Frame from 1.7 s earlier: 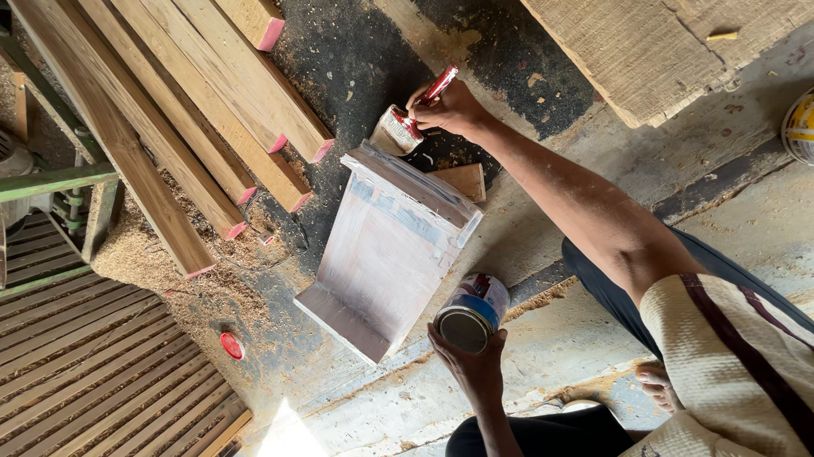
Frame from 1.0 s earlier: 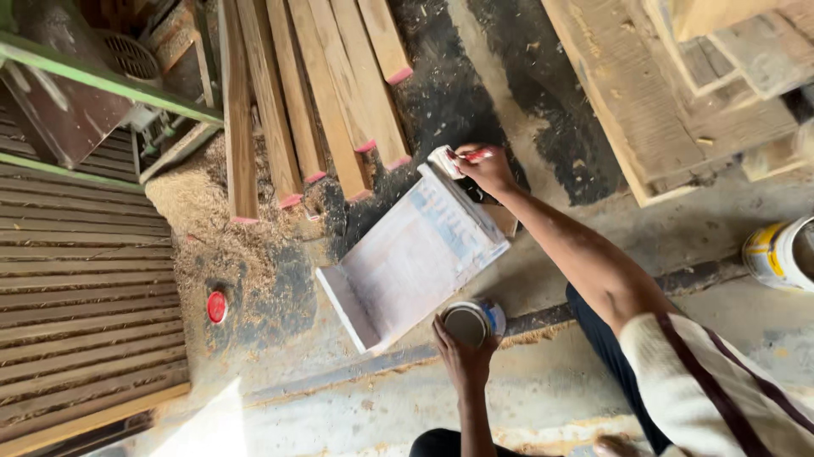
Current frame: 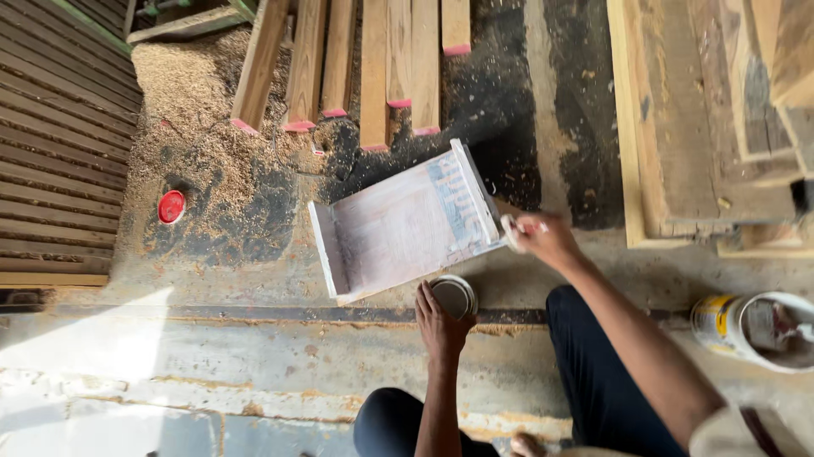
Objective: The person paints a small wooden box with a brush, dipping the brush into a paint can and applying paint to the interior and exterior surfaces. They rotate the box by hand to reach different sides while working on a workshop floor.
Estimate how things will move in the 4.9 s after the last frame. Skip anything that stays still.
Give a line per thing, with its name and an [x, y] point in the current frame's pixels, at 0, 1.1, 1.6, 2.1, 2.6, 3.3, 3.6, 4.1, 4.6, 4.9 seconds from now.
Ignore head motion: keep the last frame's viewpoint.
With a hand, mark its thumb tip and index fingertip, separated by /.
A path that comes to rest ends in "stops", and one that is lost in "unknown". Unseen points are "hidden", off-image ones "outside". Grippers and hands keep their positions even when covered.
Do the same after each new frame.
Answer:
red-handled paintbrush: [524, 230] [503, 259] [455, 292] [451, 308] [432, 296] [441, 310] [448, 317] [453, 346] [432, 335] [360, 374]
small open paint can with blue and white label: [452, 298] [455, 296] [455, 296] [455, 296] [455, 296] [455, 296] [455, 296] [455, 296] [437, 314] [373, 348]
left hand: [474, 316]/[422, 282] [355, 337]/[308, 347] [417, 442]/[384, 446] outside [64, 433]/[121, 429] [143, 283]/[172, 281] [265, 285]/[289, 276] [418, 300]/[474, 266] [429, 311]/[467, 321] [364, 330]/[399, 364]
right hand: [514, 228]/[517, 228] [503, 261]/[499, 249] [455, 304]/[446, 297] [433, 293]/[442, 281] [425, 285]/[432, 286] [432, 308]/[450, 309] [440, 306]/[450, 308] [448, 325]/[453, 337] [425, 316]/[435, 326] [354, 354]/[369, 363]

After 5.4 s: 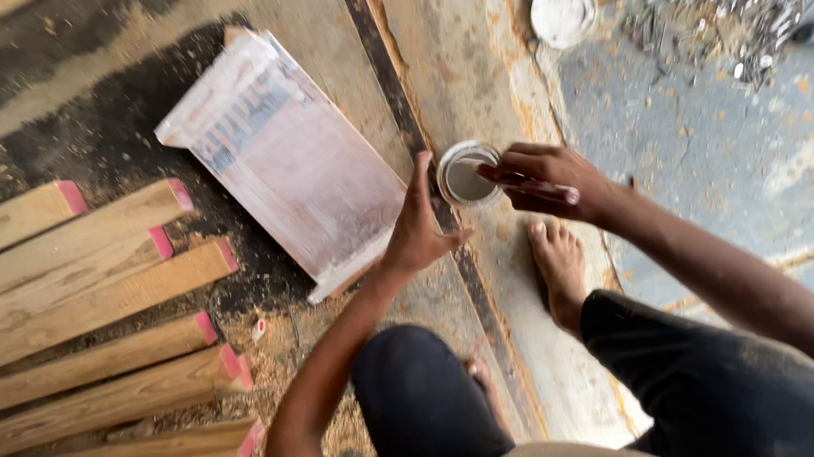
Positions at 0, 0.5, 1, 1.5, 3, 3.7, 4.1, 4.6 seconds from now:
red-handled paintbrush: [515, 182] [499, 161] [510, 228] [483, 236] [394, 288] [371, 277] [397, 276] [418, 260]
small open paint can with blue and white label: [469, 175] [470, 173] [483, 222] [427, 283] [360, 363] [316, 383] [308, 394] [313, 390]
left hand: [478, 240]/[423, 160] [503, 196]/[433, 172] [491, 249]/[451, 205] [454, 306]/[395, 270] [404, 373]/[333, 346] [351, 379]/[298, 372] [346, 387]/[291, 384] [351, 386]/[298, 383]
right hand: [504, 202]/[486, 176] [496, 179]/[490, 160] [513, 242]/[493, 219] [481, 256]/[468, 236] [405, 295]/[397, 282] [375, 281]/[362, 278] [396, 282]/[374, 284] [429, 262]/[405, 264]

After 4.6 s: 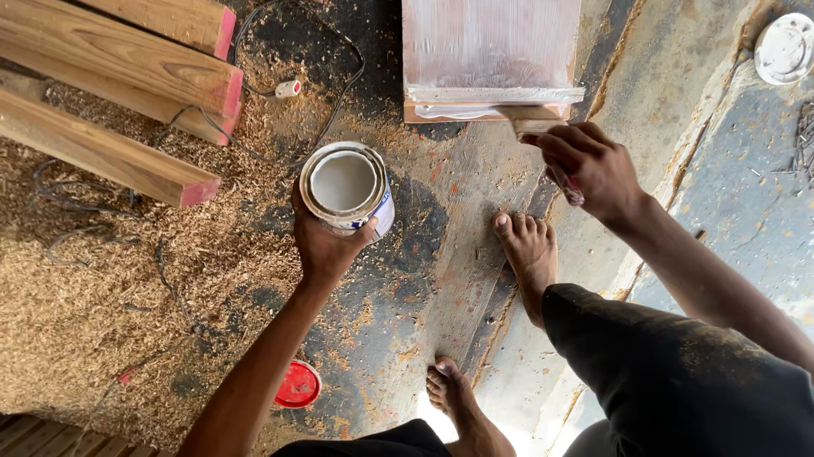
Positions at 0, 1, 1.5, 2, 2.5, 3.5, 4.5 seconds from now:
red-handled paintbrush: [544, 147] [579, 151] [600, 149] [603, 158] [460, 145] [469, 145] [583, 158]
right hand: [549, 159]/[531, 141] [569, 167]/[559, 149] [589, 161]/[589, 143] [595, 165]/[598, 150] [461, 162]/[450, 143] [477, 161]/[459, 145] [572, 166]/[570, 146]

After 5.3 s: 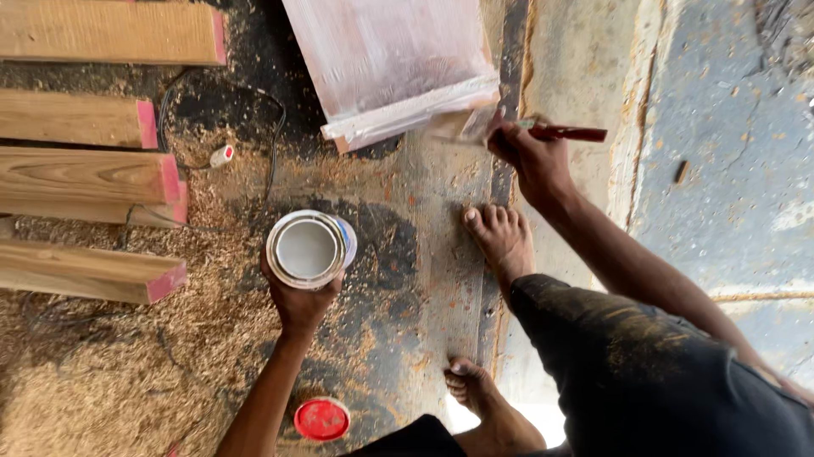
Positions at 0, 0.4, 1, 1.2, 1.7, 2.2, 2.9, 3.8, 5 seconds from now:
red-handled paintbrush: [509, 128] [555, 128] [582, 102] [564, 57] [529, 44] [541, 107] [524, 15] [551, 116] [417, 252]
small open paint can with blue and white label: [310, 249] [313, 249] [311, 250] [310, 251] [310, 251] [310, 252] [310, 252] [313, 255] [339, 242]
left hand: [342, 273]/[272, 244] [342, 273]/[271, 245] [342, 272]/[266, 246] [341, 274]/[267, 245] [339, 275]/[268, 245] [340, 275]/[265, 246] [341, 275]/[267, 247] [341, 276]/[271, 248] [364, 267]/[293, 241]
right hand: [510, 128]/[516, 130] [544, 128]/[555, 128] [574, 101]/[588, 99] [547, 67]/[565, 49] [521, 56]/[531, 48] [529, 111]/[542, 110] [514, 22]/[523, 9] [542, 117]/[551, 114] [437, 269]/[418, 264]

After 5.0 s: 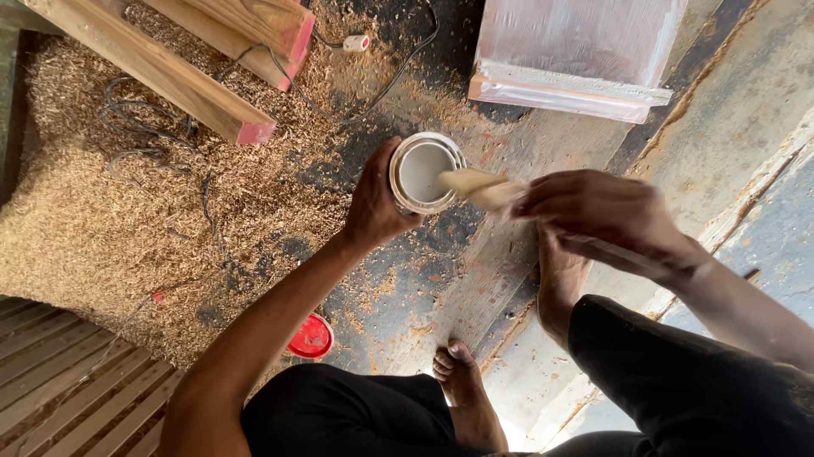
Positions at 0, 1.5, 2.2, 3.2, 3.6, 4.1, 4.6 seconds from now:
red-handled paintbrush: [534, 209] [596, 129] [502, 149] [484, 144] [485, 138] [535, 139] [562, 150]
left hand: [430, 210]/[393, 149] [430, 203]/[400, 129] [428, 207]/[394, 137] stops
right hand: [542, 235]/[532, 221] [604, 133]/[599, 125] [502, 160]/[490, 150] [482, 153]/[474, 139] [484, 144]/[475, 134] [531, 141]/[523, 134] [560, 154]/[556, 142]

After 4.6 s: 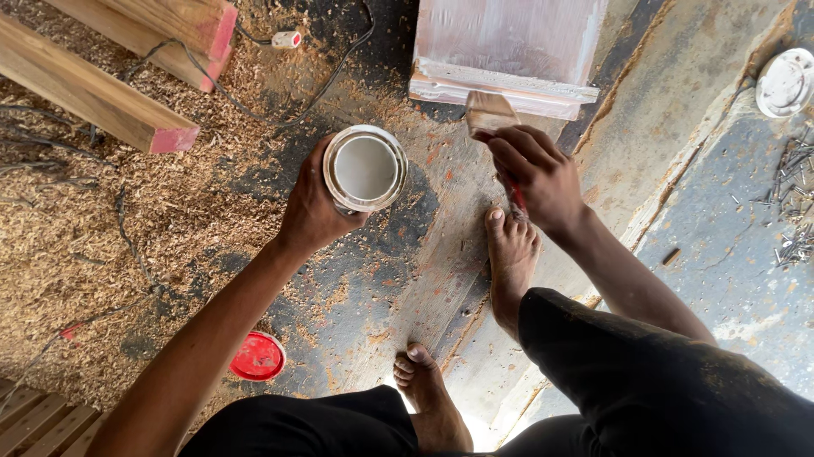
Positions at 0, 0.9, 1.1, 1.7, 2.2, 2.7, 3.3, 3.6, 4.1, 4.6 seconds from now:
red-handled paintbrush: [501, 150] [571, 171] [496, 177] [498, 175] [459, 180] [516, 148] [601, 160] [559, 182] [557, 183] [569, 185]
small open paint can with blue and white label: [364, 169] [376, 171] [393, 173] [396, 174] [401, 176] [395, 161] [411, 133] [396, 142] [387, 154] [382, 163]
left hand: [371, 211]/[329, 139] [379, 213]/[337, 144] [393, 214]/[362, 146] [396, 212]/[370, 143] [397, 214]/[374, 142] [398, 204]/[357, 127] [424, 176]/[378, 97] [405, 183]/[360, 108] [400, 200]/[352, 123] [393, 205]/[348, 132]
right hand: [500, 153]/[495, 142] [561, 179]/[560, 156] [492, 187]/[497, 165] [473, 181]/[488, 162] [443, 188]/[449, 166] [528, 151]/[521, 143] [587, 164]/[587, 152] [550, 178]/[544, 169] [549, 188]/[546, 178] [567, 189]/[571, 181]

